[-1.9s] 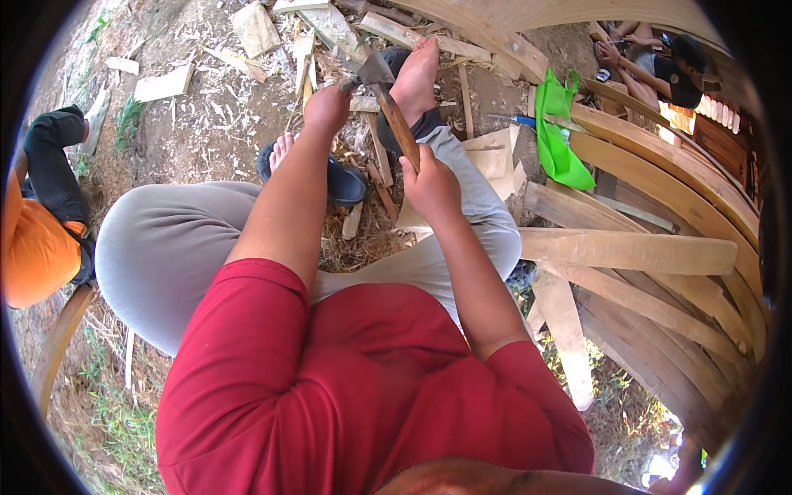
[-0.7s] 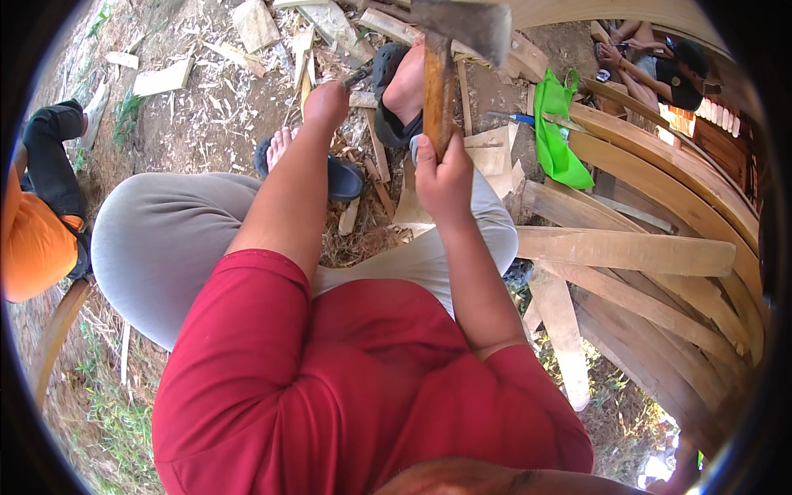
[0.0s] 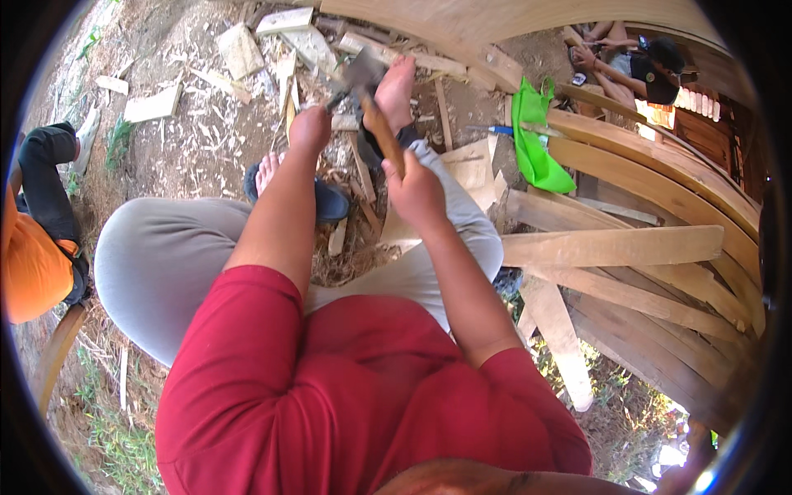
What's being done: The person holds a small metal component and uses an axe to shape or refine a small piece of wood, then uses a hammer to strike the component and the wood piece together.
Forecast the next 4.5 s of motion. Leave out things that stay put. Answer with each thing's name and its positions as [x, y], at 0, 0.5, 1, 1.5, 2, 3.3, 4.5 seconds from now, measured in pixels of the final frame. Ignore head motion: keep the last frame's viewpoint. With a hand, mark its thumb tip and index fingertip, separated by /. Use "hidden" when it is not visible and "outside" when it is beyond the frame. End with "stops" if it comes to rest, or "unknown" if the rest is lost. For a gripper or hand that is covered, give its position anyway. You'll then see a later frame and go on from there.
axe with wooden handle: [379, 124] [413, 98] [434, 95] [414, 107] [407, 120] [375, 138] [380, 121]
right hand: [389, 161]/[402, 161] [398, 149]/[408, 150] [412, 148]/[420, 147] [392, 158]/[404, 155] [394, 162]/[407, 160] [385, 169]/[399, 168] [388, 160]/[403, 160]

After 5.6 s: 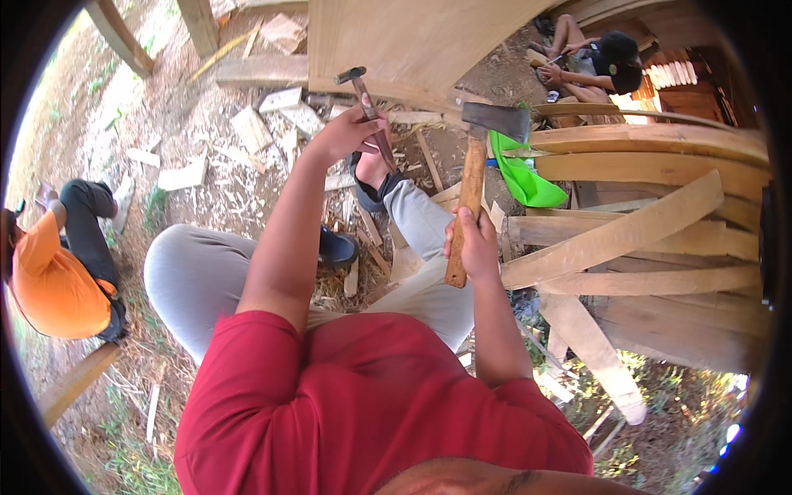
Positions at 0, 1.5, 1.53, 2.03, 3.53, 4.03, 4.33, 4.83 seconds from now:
axe with wooden handle: [473, 183] [530, 244] [529, 245] [514, 243] [358, 187] [373, 166] [363, 177] [376, 156]
small ball-peen hammer: [372, 118] [442, 189] [441, 190] [384, 164] [329, 172] [331, 171] [329, 173] [337, 178]
left hand: [377, 124]/[380, 121] [449, 237]/[425, 230] [448, 238]/[423, 231] [400, 211]/[368, 201] [332, 174]/[330, 166] [331, 175]/[329, 165] [331, 173]/[330, 169] [333, 179]/[335, 171]
right hand: [462, 208]/[453, 211] [514, 277]/[501, 269] [513, 277]/[500, 269] [500, 277]/[487, 270] [373, 214]/[385, 208] [378, 199]/[389, 193] [374, 205]/[387, 201] [381, 190]/[394, 190]

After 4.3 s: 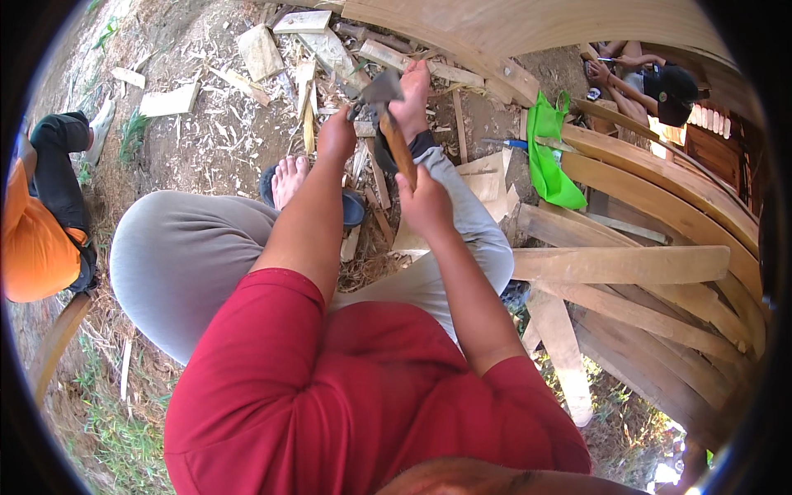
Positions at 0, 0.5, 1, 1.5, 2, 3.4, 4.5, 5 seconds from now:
axe with wooden handle: [395, 139] [418, 119] [436, 120] [423, 144] [402, 139] [402, 139] [406, 130] [387, 152]
right hand: [402, 175]/[415, 172] [416, 162]/[428, 163] [418, 164]/[429, 160] [414, 183]/[426, 177] [410, 180]/[424, 175] [409, 174]/[421, 175] [400, 179]/[413, 172] [396, 181]/[410, 177]

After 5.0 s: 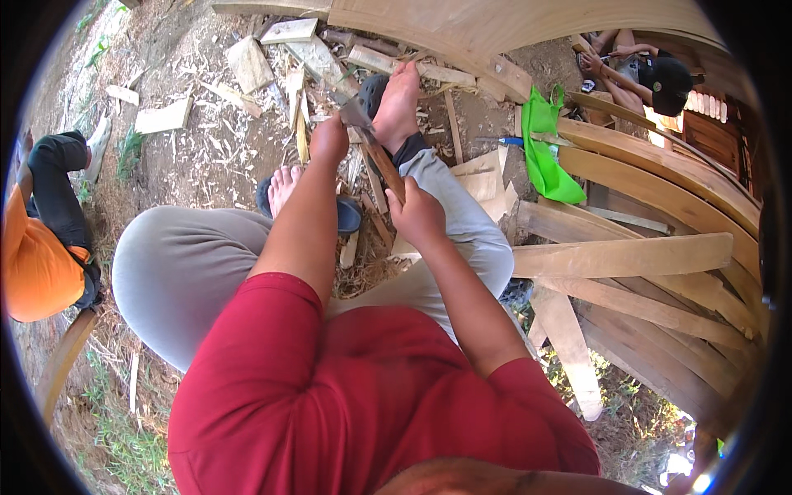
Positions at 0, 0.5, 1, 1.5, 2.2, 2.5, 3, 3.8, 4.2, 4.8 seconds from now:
axe with wooden handle: [381, 158] [410, 121] [400, 142] [386, 152] [574, 207] [602, 274] [610, 307] [616, 329] [607, 331] [617, 340]
small ball-peen hammer: [339, 121] [341, 121] [343, 119] [345, 123] [494, 161] [522, 276] [530, 303] [518, 338] [502, 361] [491, 387]
left hand: [345, 123]/[343, 116] [345, 121]/[342, 116] [346, 124]/[344, 119] [347, 123]/[346, 119] [496, 166]/[459, 174] [521, 288]/[481, 266] [520, 314]/[495, 288] [537, 340]/[474, 335] [513, 393]/[495, 296] [488, 421]/[497, 314]
right hand: [391, 187]/[405, 182] [406, 166]/[418, 167] [397, 183]/[408, 179] [395, 188]/[410, 184] [532, 216]/[536, 216] [543, 293]/[558, 283] [555, 321]/[564, 307] [543, 344]/[569, 336] [519, 375]/[548, 365] [516, 395]/[547, 377]

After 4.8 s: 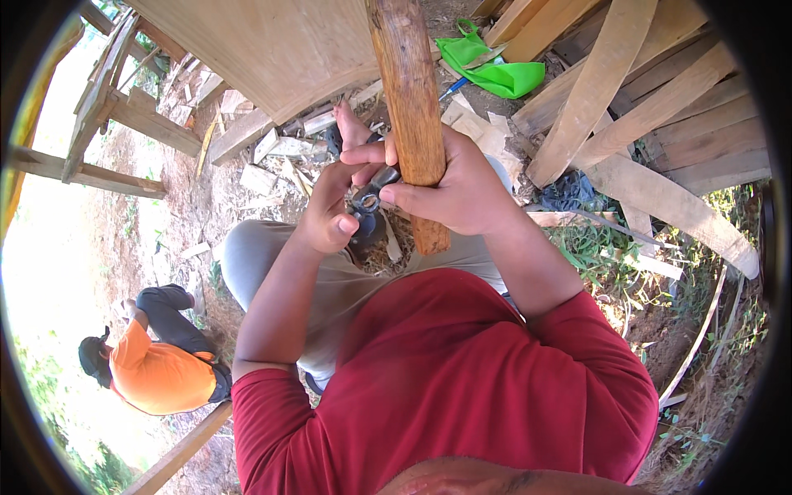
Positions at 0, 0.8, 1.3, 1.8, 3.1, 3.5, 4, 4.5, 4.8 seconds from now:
axe with wooden handle: [406, 74] [399, 162] [378, 171] [331, 141] [352, 138] [354, 106] [357, 158] [356, 147] [361, 154]
small ball-peen hammer: [358, 202] [331, 179] [316, 177] [322, 171] [339, 175] [339, 170] [343, 169] stops
left hand: [348, 221]/[385, 168] [330, 176]/[333, 173] [318, 173]/[317, 170] [327, 170]/[324, 165] [339, 175]/[336, 171] [339, 170]/[339, 172] stops
right hand: [387, 193]/[390, 156] [398, 187]/[405, 190] [387, 194]/[397, 195] [344, 162]/[351, 154] [361, 166]/[371, 157] [359, 147]/[371, 140] [373, 172]/[383, 164] [371, 168]/[383, 161] [375, 174]/[390, 165]

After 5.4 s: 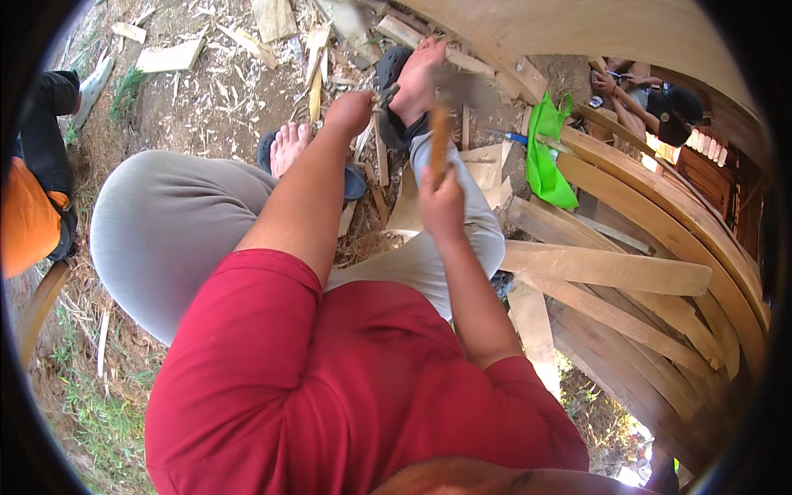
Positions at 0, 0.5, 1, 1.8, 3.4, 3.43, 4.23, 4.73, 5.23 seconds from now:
axe with wooden handle: [441, 134] [411, 138] [456, 130] [406, 151] [501, 275] [500, 276] hidden hidden hidden
small ball-peen hammer: [374, 104] [371, 106] [368, 107] [372, 106] [524, 176] [529, 189] [545, 301] [544, 354] [527, 349]
left hand: [369, 103]/[371, 99] [364, 103]/[369, 99] [361, 100]/[365, 97] [363, 105]/[370, 99] [573, 127]/[518, 180] [583, 136]/[520, 192] [561, 296]/[518, 314] [542, 345]/[505, 359] [526, 357]/[491, 346]
right hand: [421, 172]/[434, 170] [413, 175]/[426, 172] [424, 166]/[436, 165] [409, 181]/[423, 180] [490, 287]/[483, 288] [490, 289]/[482, 290] [468, 228]/[474, 229] [578, 369]/[567, 328] [558, 369]/[545, 332]

